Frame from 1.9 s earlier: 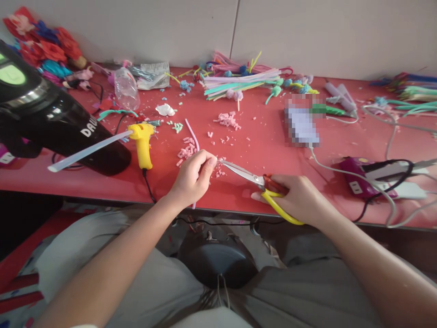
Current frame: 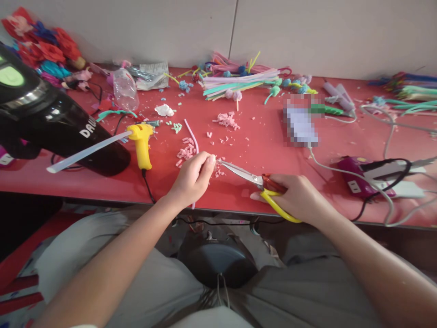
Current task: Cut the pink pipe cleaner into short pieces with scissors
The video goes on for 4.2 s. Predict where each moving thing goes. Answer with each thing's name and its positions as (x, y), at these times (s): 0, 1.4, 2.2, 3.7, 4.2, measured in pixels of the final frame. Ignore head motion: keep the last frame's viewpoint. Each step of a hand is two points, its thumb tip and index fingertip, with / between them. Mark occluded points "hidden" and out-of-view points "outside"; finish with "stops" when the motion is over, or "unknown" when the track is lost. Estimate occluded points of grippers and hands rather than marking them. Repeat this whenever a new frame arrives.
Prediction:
scissors with yellow and red handles: (262, 183) (260, 181) (260, 180) (268, 145) (264, 147)
short pink pipe cleaner piece: (216, 159) (193, 131) hidden hidden hidden
short pink pipe cleaner piece: hidden hidden (211, 134) (233, 166) (236, 169)
left hand: (215, 159)/(206, 173) (192, 134)/(195, 132) (209, 134)/(210, 135) (227, 164)/(229, 166) (233, 168)/(233, 168)
right hand: (254, 195)/(282, 195) (250, 195)/(278, 194) (251, 193)/(279, 193) (242, 163)/(261, 169) (239, 166)/(256, 172)

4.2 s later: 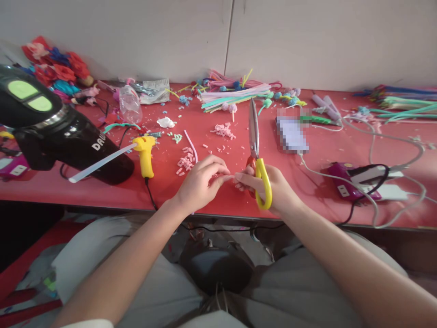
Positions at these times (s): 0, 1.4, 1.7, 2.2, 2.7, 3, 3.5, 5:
scissors with yellow and red handles: (256, 157) (255, 188) stops
short pink pipe cleaner piece: (232, 177) (210, 169) stops
left hand: (229, 176)/(230, 176) (211, 169)/(208, 173) stops
right hand: (234, 174)/(251, 179) (246, 198)/(272, 199) stops

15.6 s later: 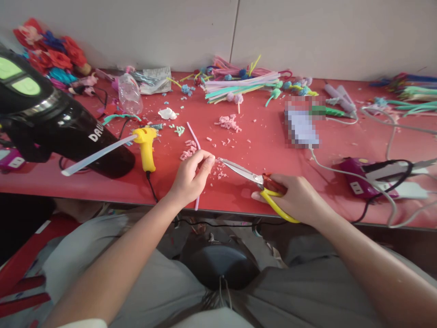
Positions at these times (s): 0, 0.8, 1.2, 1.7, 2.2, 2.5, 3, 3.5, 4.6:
short pink pipe cleaner piece: (216, 159) (216, 160) (217, 160) (216, 159) (216, 159) (216, 160) (216, 159) (215, 159) (182, 140)
left hand: (214, 159)/(212, 167) (215, 160)/(212, 168) (215, 160)/(213, 168) (214, 160)/(212, 167) (214, 160)/(211, 168) (214, 160)/(212, 168) (214, 159)/(210, 169) (213, 159)/(209, 170) (182, 140)/(180, 154)

